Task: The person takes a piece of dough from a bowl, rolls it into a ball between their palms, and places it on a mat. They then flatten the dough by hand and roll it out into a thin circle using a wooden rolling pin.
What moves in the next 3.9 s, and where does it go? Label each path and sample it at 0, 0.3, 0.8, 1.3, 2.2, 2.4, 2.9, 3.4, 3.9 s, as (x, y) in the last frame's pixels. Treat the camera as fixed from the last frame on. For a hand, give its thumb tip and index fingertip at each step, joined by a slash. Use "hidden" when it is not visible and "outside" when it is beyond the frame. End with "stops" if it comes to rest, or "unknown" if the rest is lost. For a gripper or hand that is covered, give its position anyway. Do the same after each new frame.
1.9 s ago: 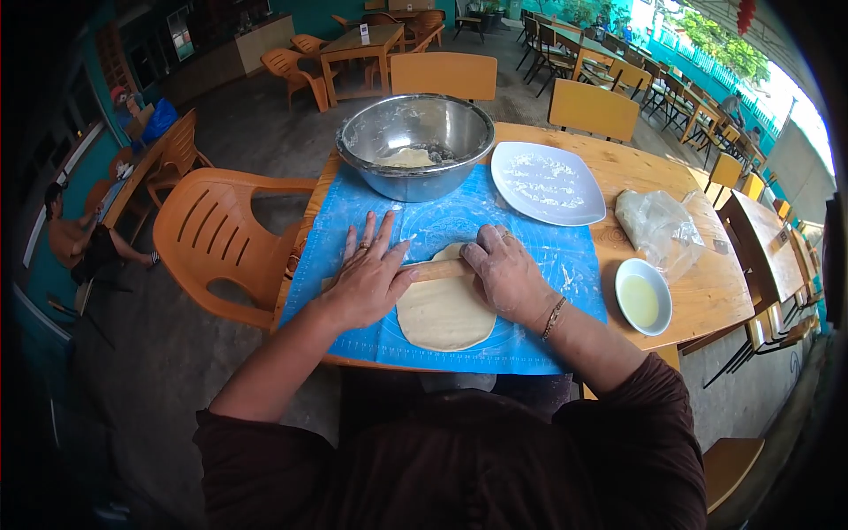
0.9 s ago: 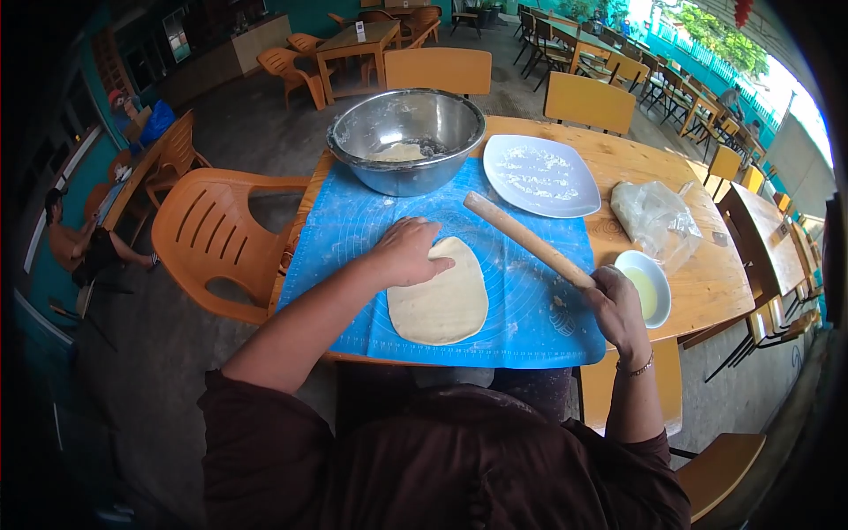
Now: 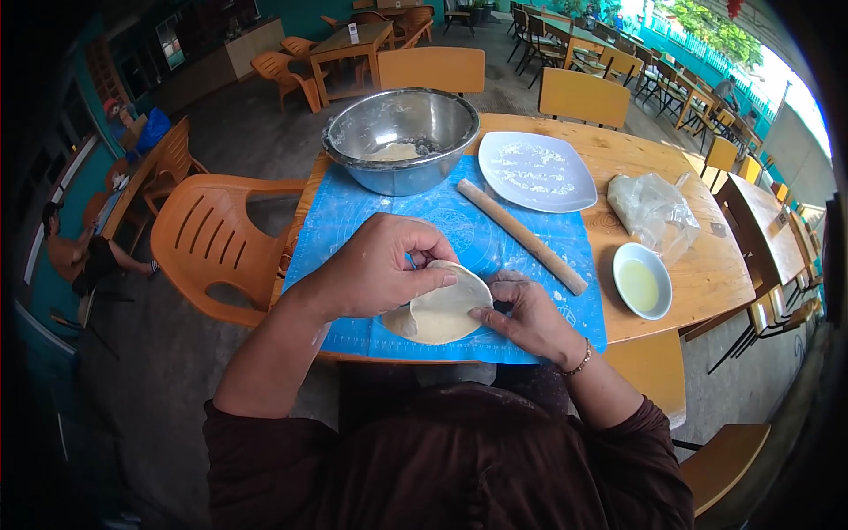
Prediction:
wooden rolling pin: (522, 236) (522, 236) (520, 227) (497, 232) (457, 258) (454, 266) (458, 276) (449, 285) (431, 298)
flat round sheet of dough: (441, 303) (457, 267) (447, 269) stops
left hand: (445, 278)/(448, 271) (402, 239)/(404, 233) (407, 260)/(392, 225) (385, 261)/(375, 246) (404, 244)/(411, 237) (403, 252)/(404, 244) (397, 267)/(398, 260) (372, 288)/(390, 280) (373, 304)/(386, 291)
right hand: (474, 316)/(477, 296) (520, 243)/(514, 256) (499, 218)/(507, 213) (525, 253)/(526, 240) (482, 272)/(472, 248) (475, 265)/(478, 259) (467, 279)/(481, 277) (470, 299)/(472, 288) (477, 306)/(467, 288)

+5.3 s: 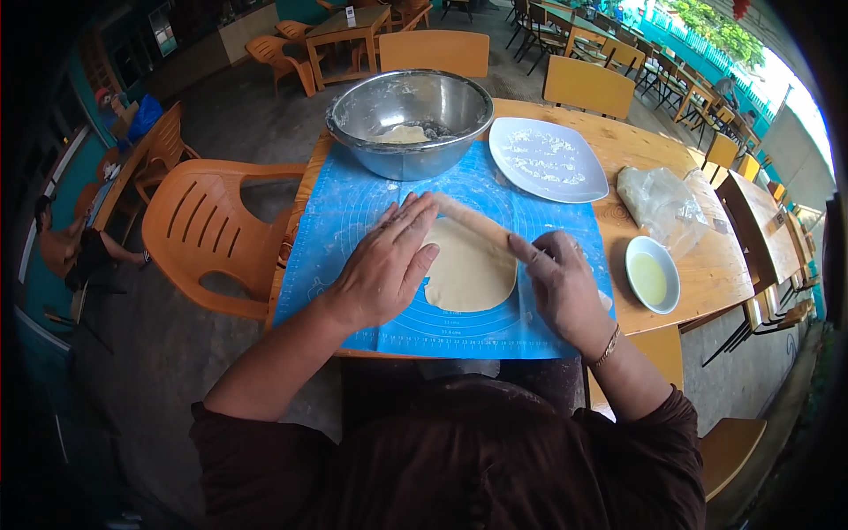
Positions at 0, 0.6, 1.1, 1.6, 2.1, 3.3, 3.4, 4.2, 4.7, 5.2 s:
wooden rolling pin: (517, 245) (545, 238) (545, 238) (545, 238) (545, 238) (545, 238) (545, 238) (545, 238) (545, 238) (544, 229)
small piece of dough: hidden hidden hidden hidden (432, 131) (424, 172) (428, 230) (452, 281) (427, 283) (420, 287)
left hand: (438, 258)/(436, 214) (454, 270)/(450, 253) (456, 267)/(451, 255) (456, 266)/(451, 255) (455, 262)/(449, 255) (391, 176)/(431, 194) (412, 195)/(449, 212) (452, 281)/(452, 258) (425, 274)/(424, 269) (402, 266)/(402, 259)
right hand: (533, 279)/(513, 240) (475, 130)/(471, 125) (419, 146)/(423, 138) (435, 144)/(439, 135) (433, 127)/(438, 121) (448, 172)/(435, 171) (450, 231)/(443, 222) (457, 283)/(451, 269) (552, 237)/(556, 216) (564, 252)/(559, 230)

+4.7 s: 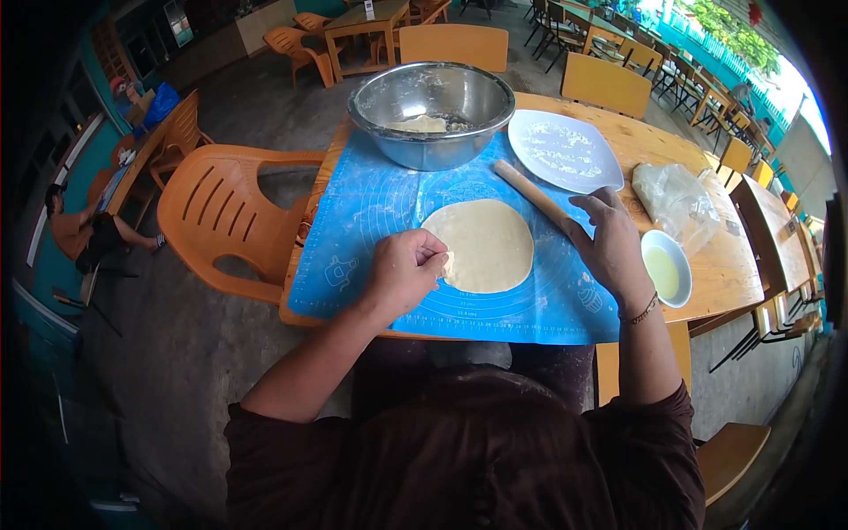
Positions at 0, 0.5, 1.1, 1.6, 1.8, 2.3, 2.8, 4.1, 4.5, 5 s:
wooden rolling pin: (559, 216) (561, 214) (480, 249) (481, 244) (482, 248) (486, 249) (490, 280) (480, 239) (482, 248) (496, 264)
left hand: (443, 256)/(442, 251) (421, 246)/(421, 239) (418, 268)/(424, 240) (436, 282)/(426, 230) (435, 293)/(423, 238) (434, 297)/(421, 244) (428, 341)/(423, 287) (452, 246)/(428, 218) (454, 268)/(432, 229) (464, 318)/(448, 260)
right hand: (569, 224)/(573, 204) (580, 240)/(576, 219) (526, 268)/(508, 239) (514, 255)/(495, 232) (513, 261)/(497, 230) (504, 266)/(498, 231) (517, 317)/(509, 285) (473, 208)/(479, 184) (467, 224)/(487, 180) (481, 259)/(508, 204)

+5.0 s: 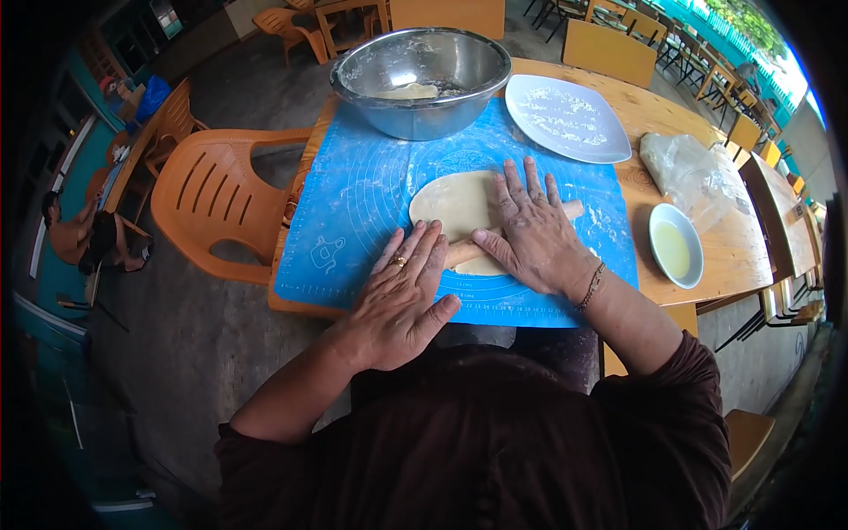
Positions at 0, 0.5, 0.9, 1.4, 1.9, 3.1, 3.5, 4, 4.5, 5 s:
wooden rolling pin: (490, 241) (500, 270) (498, 292) (563, 200) (539, 227) (533, 214) (524, 216) (485, 217) (490, 228) (510, 243)
left hand: (456, 301)/(440, 236) (455, 363)/(455, 291) (410, 293)/(421, 286) (437, 283)/(432, 267) (428, 265)/(423, 266) (443, 276)/(441, 265) (413, 232)/(414, 226) (428, 278)/(426, 235) (437, 312)/(444, 267) (417, 295)/(410, 286)
right hand: (477, 234)/(505, 174) (498, 299)/(518, 231) (533, 302)/(522, 275) (589, 245)/(593, 220) (570, 252)/(570, 230) (564, 247)/(565, 224) (557, 249)/(557, 223) (509, 216)/(490, 204) (524, 228)/(501, 210) (538, 257)/(526, 227)

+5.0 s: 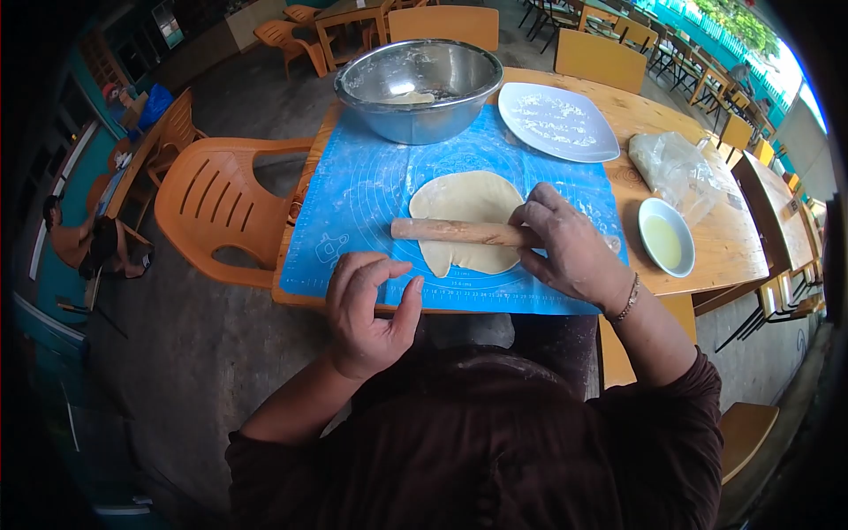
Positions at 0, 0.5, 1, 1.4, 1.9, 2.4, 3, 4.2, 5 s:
wooden rolling pin: (504, 235) (539, 233) (530, 234) (524, 233) (516, 232) (464, 258) (472, 257) (486, 221) (474, 225)
left hand: (416, 280)/(410, 270) (439, 255)/(429, 258) (463, 262)/(453, 264) (431, 256)/(441, 240) (394, 224)/(400, 212) (420, 245)/(412, 202) (432, 250)/(406, 198) (393, 219)/(398, 184) (438, 272)/(415, 218)
right hand: (531, 247)/(518, 219) (563, 260)/(564, 238) (557, 260)/(558, 238) unknown

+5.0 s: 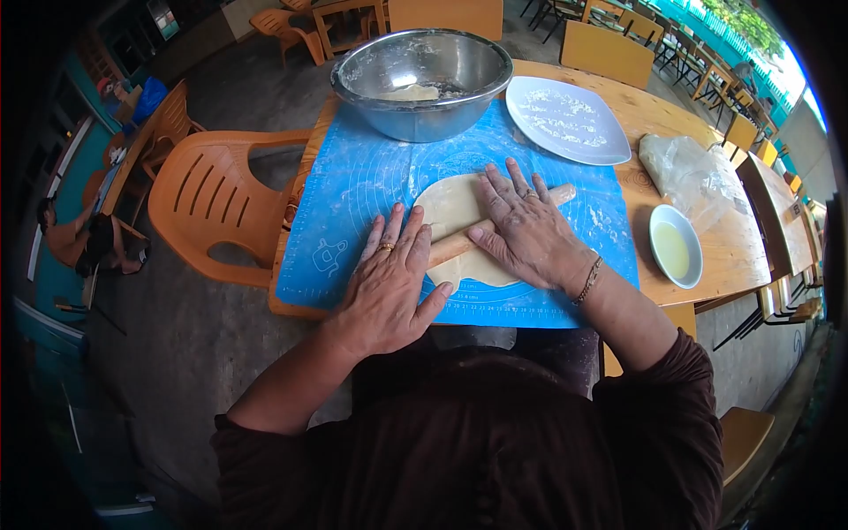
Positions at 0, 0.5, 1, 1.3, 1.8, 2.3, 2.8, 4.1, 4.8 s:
wooden rolling pin: (482, 233) (493, 256) (503, 287) (506, 297) (486, 203) (482, 224) (474, 228) (495, 258) (498, 237)
left hand: (444, 283)/(419, 225) (437, 323)/(438, 258) (428, 338)/(445, 305) (432, 310)/(451, 289) (421, 216)/(438, 196) (397, 251)/(426, 227) (415, 236)/(427, 201) (493, 258)/(479, 200) (501, 216)/(487, 163)
right hand: (473, 232)/(489, 177) (499, 285)/(511, 223) (544, 320)/(527, 278) (548, 303)/(529, 276) (511, 210)/(502, 192) (508, 257)/(503, 218) (506, 230)/(504, 198) (508, 282)/(516, 241) (509, 239)/(537, 188)

